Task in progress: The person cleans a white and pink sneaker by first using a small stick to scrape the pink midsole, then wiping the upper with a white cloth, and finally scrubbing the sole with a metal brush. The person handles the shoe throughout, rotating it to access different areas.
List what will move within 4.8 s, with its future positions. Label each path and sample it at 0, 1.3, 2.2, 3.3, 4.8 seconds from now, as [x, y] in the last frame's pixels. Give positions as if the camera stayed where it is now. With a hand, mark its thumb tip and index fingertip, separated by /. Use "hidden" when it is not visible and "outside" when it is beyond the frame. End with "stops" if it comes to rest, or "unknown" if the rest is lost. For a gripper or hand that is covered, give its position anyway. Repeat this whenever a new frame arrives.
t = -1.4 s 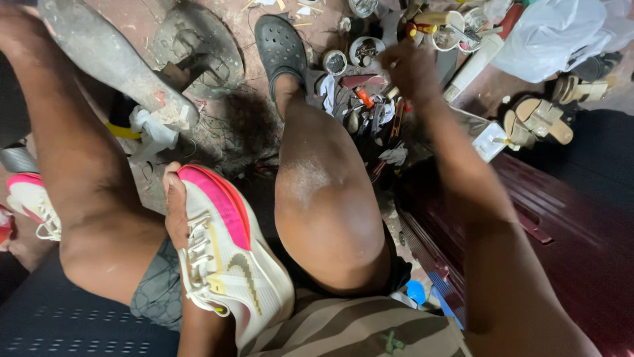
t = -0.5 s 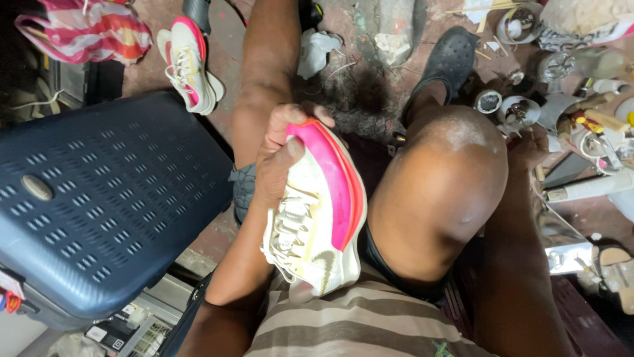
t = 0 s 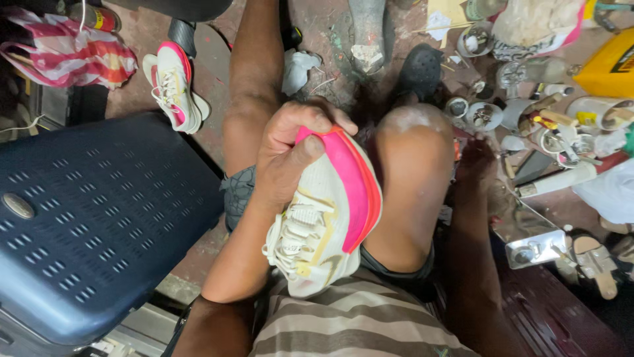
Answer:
white and pink sneaker: [325, 210] [250, 294] [232, 340] [248, 309] [263, 269]
thin wooden stick: hidden [354, 306] [237, 346] [229, 334] [257, 300]
left hand: [316, 146]/[321, 135] [221, 248]/[220, 226] [201, 301]/[202, 292] [205, 264]/[206, 254] [195, 216]/[201, 204]
right hand: [487, 136]/[487, 135] [372, 329]/[371, 298] outside/[239, 328] [210, 329]/[215, 323] [234, 291]/[238, 293]

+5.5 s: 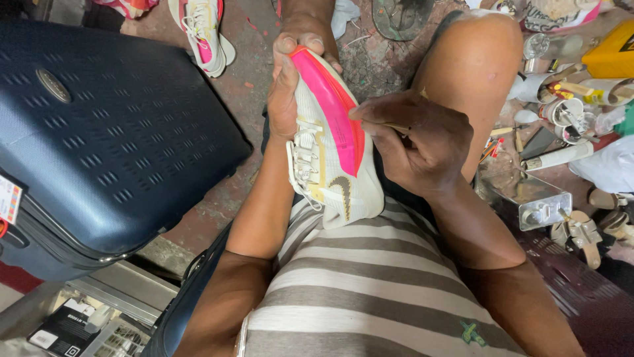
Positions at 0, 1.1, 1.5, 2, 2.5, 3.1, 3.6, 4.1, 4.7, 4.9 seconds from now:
white and pink sneaker: [334, 141] [336, 130] [335, 132] [342, 151] [346, 154] [351, 168] [353, 171] [354, 171] [367, 167] [370, 167]
thin wooden stick: [391, 125] [389, 166] [395, 165] [434, 155] [437, 160] [430, 111] [433, 74] [417, 80] [479, 72] [468, 74]
left hand: [285, 61]/[292, 54] [293, 55]/[305, 45] [291, 53]/[303, 45] [288, 57]/[315, 58] [288, 61]/[320, 73] [307, 87]/[338, 99] [319, 88]/[347, 90] [328, 85]/[355, 87] [374, 111]/[386, 80] [377, 110]/[389, 79]
right hand: [361, 119]/[370, 114] [361, 156]/[373, 152] [376, 163]/[384, 156] [421, 152]/[425, 141] [419, 149]/[433, 141] [404, 98]/[422, 91] [403, 72]/[416, 69] [397, 77]/[409, 76] [454, 68]/[471, 61] [447, 69]/[458, 64]

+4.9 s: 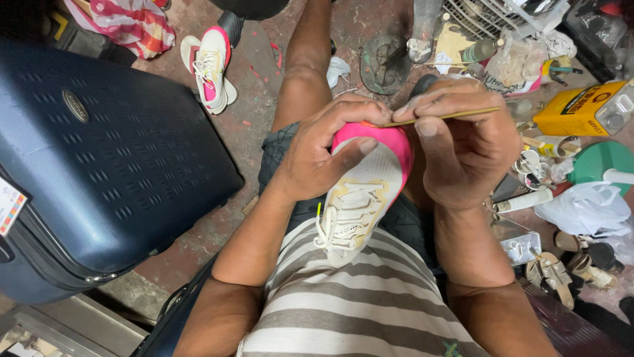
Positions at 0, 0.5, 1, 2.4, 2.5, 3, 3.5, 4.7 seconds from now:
thin wooden stick: [440, 117] [435, 116] [452, 114] [441, 125] [463, 120] [461, 126] [435, 134] [458, 134]
left hand: [370, 144]/[380, 119] [370, 141]/[378, 116] [372, 140]/[381, 115] [379, 140]/[388, 113] [378, 138]/[389, 115] [384, 141]/[391, 112] [387, 148]/[397, 116] [389, 151]/[399, 114]
right hand: [424, 113]/[432, 109] [421, 112]/[427, 110] [434, 110]/[443, 105] [427, 115]/[437, 111] [445, 116]/[456, 112] [447, 123]/[460, 116] [417, 127]/[431, 123] [443, 128]/[456, 123]

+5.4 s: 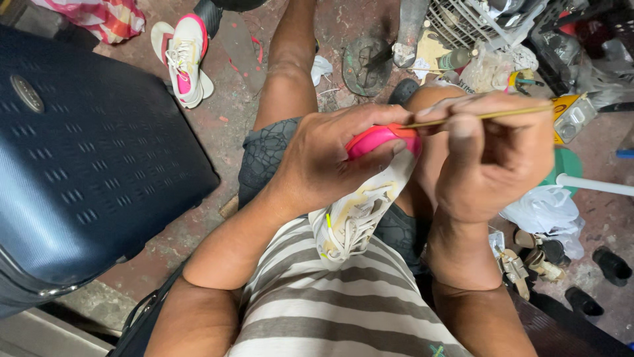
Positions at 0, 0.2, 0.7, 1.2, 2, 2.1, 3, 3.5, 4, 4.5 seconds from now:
white and pink sneaker: [362, 193] [363, 193] [380, 191] [371, 190] [381, 186] [383, 185] [384, 187] [383, 188] [393, 184] [388, 185]
thin wooden stick: [475, 117] [489, 119] [516, 138] [466, 131] [460, 151] [463, 152] [456, 151] [453, 150] [470, 149] [469, 161]
left hand: [397, 151]/[403, 110] [408, 153]/[417, 116] [425, 157]/[443, 125] [405, 170]/[413, 146] [414, 178]/[418, 153] [418, 181]/[420, 154] [425, 184]/[417, 165] [426, 186]/[418, 165] [417, 189]/[424, 162] [410, 193]/[420, 165]
right hand: [463, 110]/[471, 110] [486, 117]/[486, 117] [507, 138]/[507, 133] [456, 136]/[457, 135] [458, 151]/[458, 153] [460, 151]/[458, 153] [452, 152]/[453, 152] [445, 152]/[449, 153] [465, 152]/[462, 150] [464, 164]/[467, 163]

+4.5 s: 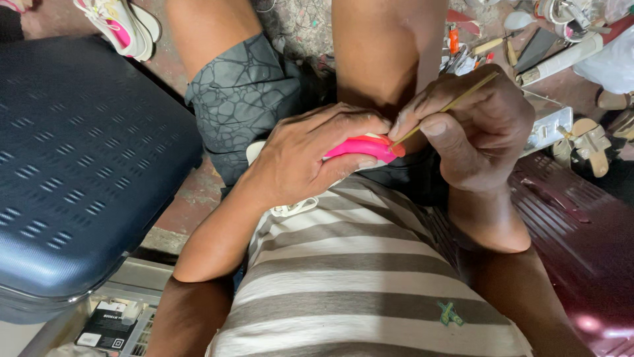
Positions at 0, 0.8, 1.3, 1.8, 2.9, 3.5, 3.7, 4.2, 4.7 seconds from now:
white and pink sneaker: [339, 159] [335, 159] [332, 160] [331, 162] [236, 144] [218, 130] [168, 132] [99, 91] [87, 97]
thin wooden stick: [444, 109] [425, 107] [413, 105] [392, 108] [336, 143] [313, 134] [293, 144] [260, 162] [177, 208]
left hand: [372, 162]/[379, 121] [371, 160]/[377, 120] [367, 166]/[366, 125] [366, 168]/[366, 128] [294, 165]/[267, 122] [269, 140]/[273, 115] [246, 144]/[237, 94] [165, 160]/[159, 38] [153, 183]/[176, 64]
right hand: [433, 119]/[443, 110] [407, 112]/[414, 108] [395, 115]/[402, 109] [386, 113]/[388, 107] [322, 139]/[315, 119] [292, 132]/[292, 118] [271, 142]/[276, 128] [218, 193]/[227, 171] [145, 242]/[176, 189]

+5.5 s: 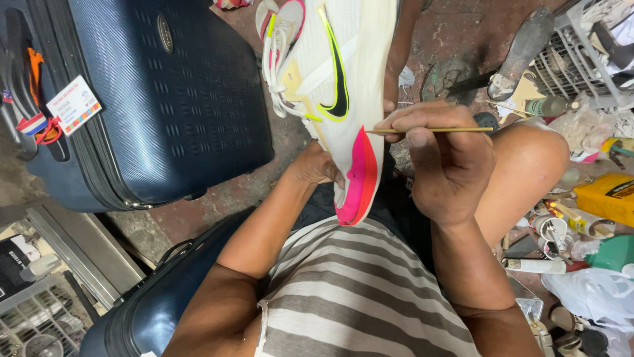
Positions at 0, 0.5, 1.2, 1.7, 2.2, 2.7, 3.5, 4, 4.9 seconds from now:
white and pink sneaker: [335, 94] [346, 72] [364, 71] [361, 70] [351, 63] [339, 57] [335, 50] [334, 50] [311, 101]
thin wooden stick: [429, 130] [406, 145] [409, 136] [396, 142] [392, 147] [391, 139] [388, 134] [411, 121] hidden
left hand: [341, 185]/[372, 126] [308, 171]/[350, 118] [309, 165]/[351, 118] [312, 161]/[351, 113] [319, 149]/[354, 100] [322, 128]/[354, 89] [326, 99]/[350, 68] [327, 92]/[357, 68] [358, 145]/[369, 85]
right hand: [414, 127]/[404, 128] [398, 149]/[388, 140] [399, 135]/[390, 125] [380, 137]/[374, 128] [375, 136]/[371, 134] [378, 130]/[370, 128] [376, 127]/[366, 126] [402, 118]/[389, 119] [388, 155]/[400, 129]

